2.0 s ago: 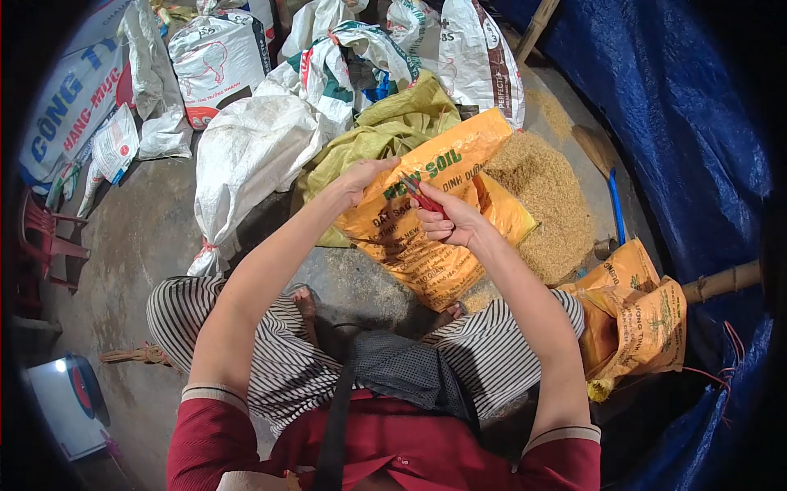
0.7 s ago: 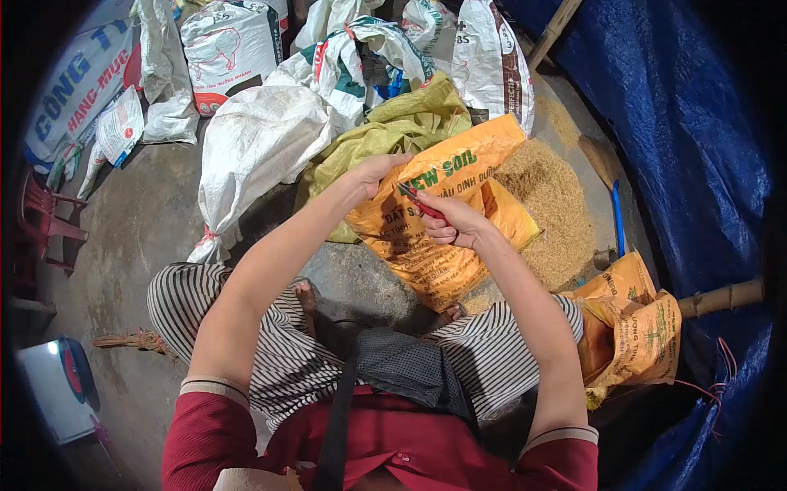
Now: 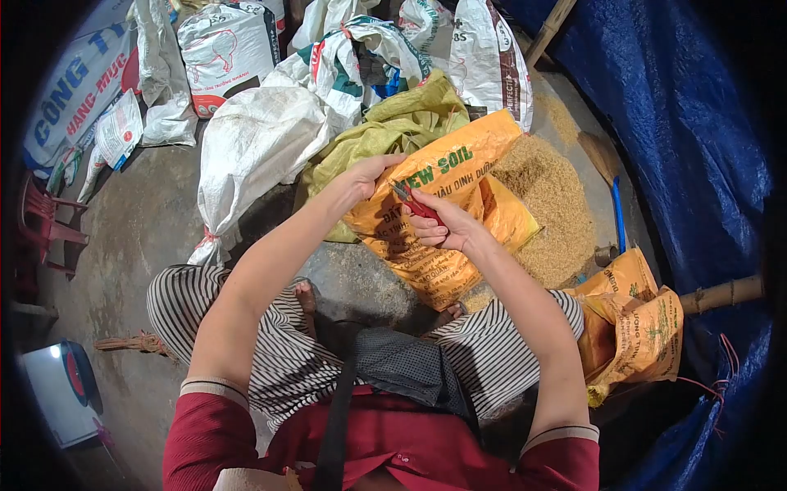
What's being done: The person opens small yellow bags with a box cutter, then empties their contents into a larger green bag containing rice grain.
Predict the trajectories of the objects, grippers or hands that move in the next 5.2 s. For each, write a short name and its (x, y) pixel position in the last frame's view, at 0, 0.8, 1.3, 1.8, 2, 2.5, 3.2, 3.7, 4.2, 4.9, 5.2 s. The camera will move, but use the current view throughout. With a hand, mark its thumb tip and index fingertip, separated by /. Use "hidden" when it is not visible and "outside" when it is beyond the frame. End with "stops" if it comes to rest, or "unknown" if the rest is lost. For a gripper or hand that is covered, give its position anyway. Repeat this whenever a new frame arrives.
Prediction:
red box cutter: (417, 205) (404, 199) (419, 188) (420, 191) (420, 189) (446, 178) (430, 185) (419, 176) (426, 183) (469, 155) (417, 189)
left hand: (406, 155)/(414, 163) (381, 161)/(381, 172) (352, 191)/(356, 181) (369, 174)/(377, 165) (374, 171)/(382, 164) (379, 165)/(385, 160) (389, 164)/(396, 158) (387, 166)/(394, 160) (380, 159)/(387, 152) (377, 149)/(382, 151) (375, 148)/(383, 150)
right hand: (415, 192)/(411, 212) (404, 189)/(401, 209) (422, 173)/(418, 191) (420, 176)/(413, 196) (421, 175)/(415, 194) (441, 166)/(439, 185) (433, 173)/(428, 192) (423, 164)/(416, 182) (426, 168)/(423, 189) (472, 144)/(460, 164) (419, 173)/(413, 194)

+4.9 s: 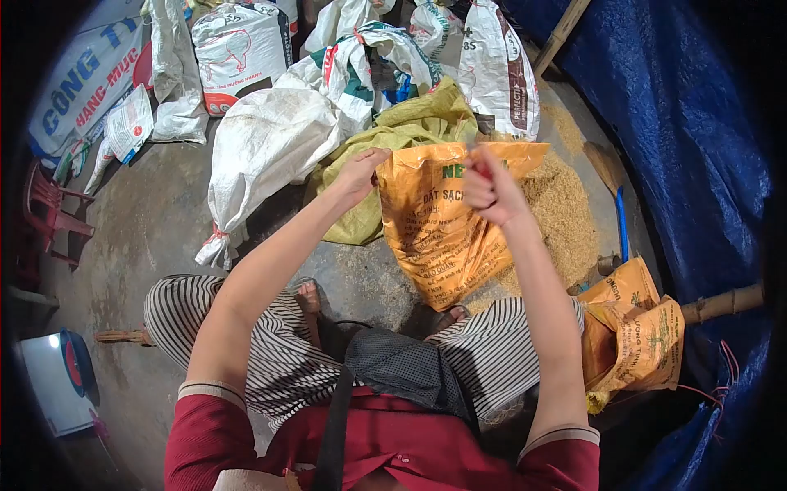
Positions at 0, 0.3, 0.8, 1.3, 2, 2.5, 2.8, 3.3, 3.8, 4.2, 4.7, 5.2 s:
red box cutter: (477, 160) (427, 191) (423, 189) (425, 182) (433, 176) (439, 173) (436, 171) (433, 174) (434, 186) (423, 204) (464, 165) (460, 175)
left hand: (388, 152)/(393, 154) (386, 151)/(394, 153) (386, 151)/(397, 153) (388, 153)/(398, 155) (404, 169)/(411, 169) (413, 169)/(415, 171) (412, 173)/(414, 175) (410, 172)/(412, 174) (392, 157)/(400, 167) (391, 154)/(403, 160) (393, 168)/(399, 168) (396, 194)/(391, 192)
right hand: (480, 149)/(469, 169) (429, 176)/(422, 196) (426, 174)/(418, 194) (427, 169)/(421, 189) (437, 165)/(430, 184) (443, 160)/(436, 179) (440, 158)/(432, 179) (439, 160)/(433, 182) (436, 173)/(433, 193) (418, 184)/(416, 205) (462, 177)/(470, 168) (462, 187)/(472, 181)

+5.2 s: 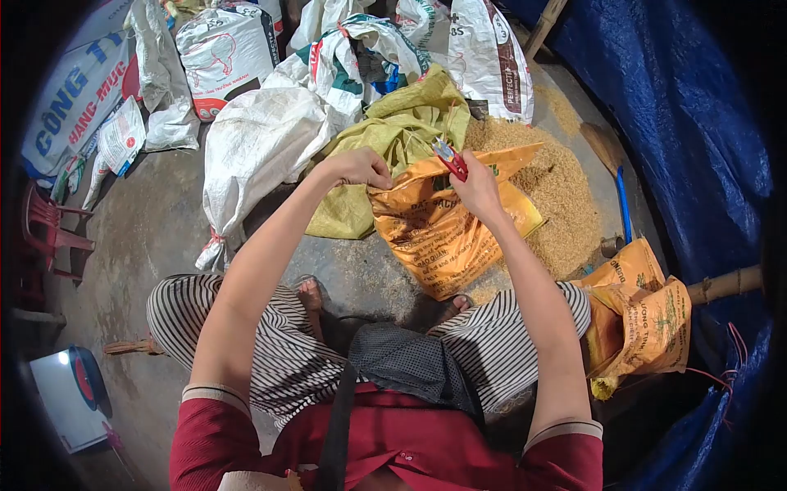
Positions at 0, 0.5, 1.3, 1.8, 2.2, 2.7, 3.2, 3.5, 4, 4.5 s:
yellow-orange NEW SOIL bag: (440, 223) (436, 219) (426, 196) (439, 198) (425, 184) (442, 191) (448, 193) (439, 191) (423, 185) (417, 180)
red box cutter: (453, 162) (455, 160) (469, 145) (511, 178) (631, 198) (705, 300) (722, 388) (725, 324) (499, 204) (491, 193)
thin pale string: hidden (328, 85) (443, 132) (494, 163) (571, 167) (652, 304) (673, 388) hidden hidden hidden
left hand: (388, 186)/(383, 184) (320, 70)/(326, 73) (435, 123)/(438, 131) (487, 131)/(493, 139) (394, 134)/(389, 126) (467, 162)/(467, 159) (464, 168)/(463, 165) (463, 167)/(461, 165) (361, 137)/(349, 125) (360, 144)/(346, 135)
right hand: (455, 174)/(465, 167) (449, 174)/(456, 170) (455, 158)/(448, 149) (495, 179)/(503, 194) (616, 187)/(615, 210) (698, 290)/(689, 303) (718, 388)/(718, 391) (722, 321)/(727, 313) (500, 208)/(498, 202) (485, 194)/(481, 190)

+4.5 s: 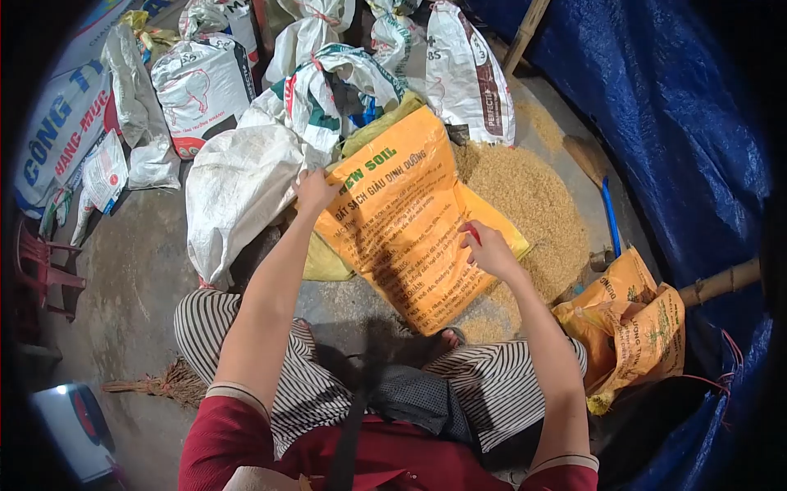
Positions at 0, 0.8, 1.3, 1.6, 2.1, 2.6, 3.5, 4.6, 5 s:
yellow-orange NEW SOIL bag: (400, 221) (444, 272) (434, 271) (429, 269) (430, 270) (426, 269) (426, 270) (423, 270) (424, 276)
red box cutter: (475, 234) (485, 231) (487, 223) (483, 223) (481, 226) (477, 233) (475, 238) (470, 254) (468, 254)
left hand: (339, 186)/(325, 177) (432, 268)/(442, 260) (395, 225)/(394, 220) (405, 220)/(401, 213) (408, 234)/(409, 230) (350, 148)/(354, 145) (448, 220)/(451, 218) (382, 140)/(385, 146) (371, 230)/(368, 225)
right hand: (468, 237)/(465, 232) (480, 240)/(483, 227) (479, 230)/(485, 233) (475, 229)/(484, 235) (473, 230)/(485, 235) (470, 240)/(476, 241) (470, 243)/(478, 243) (466, 263)/(471, 256) (464, 263)/(469, 256)

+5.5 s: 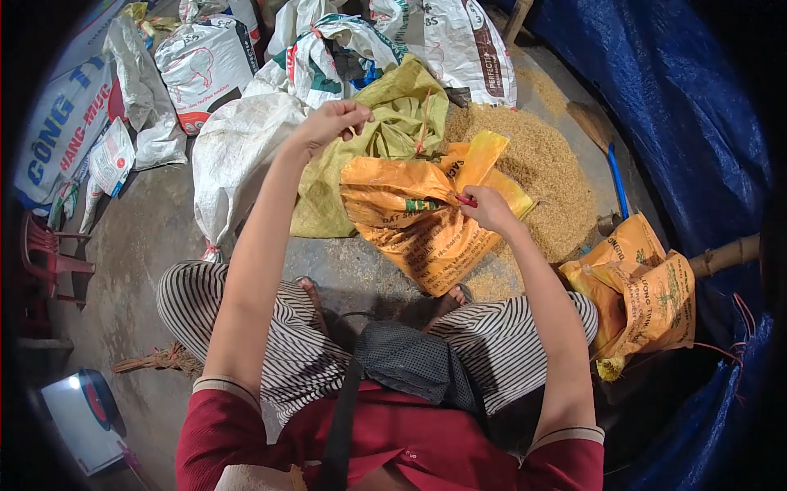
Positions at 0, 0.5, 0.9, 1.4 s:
left hand: (370, 126)/(370, 130) (377, 181)/(367, 177) (381, 144)/(370, 152) (378, 180)/(372, 178)

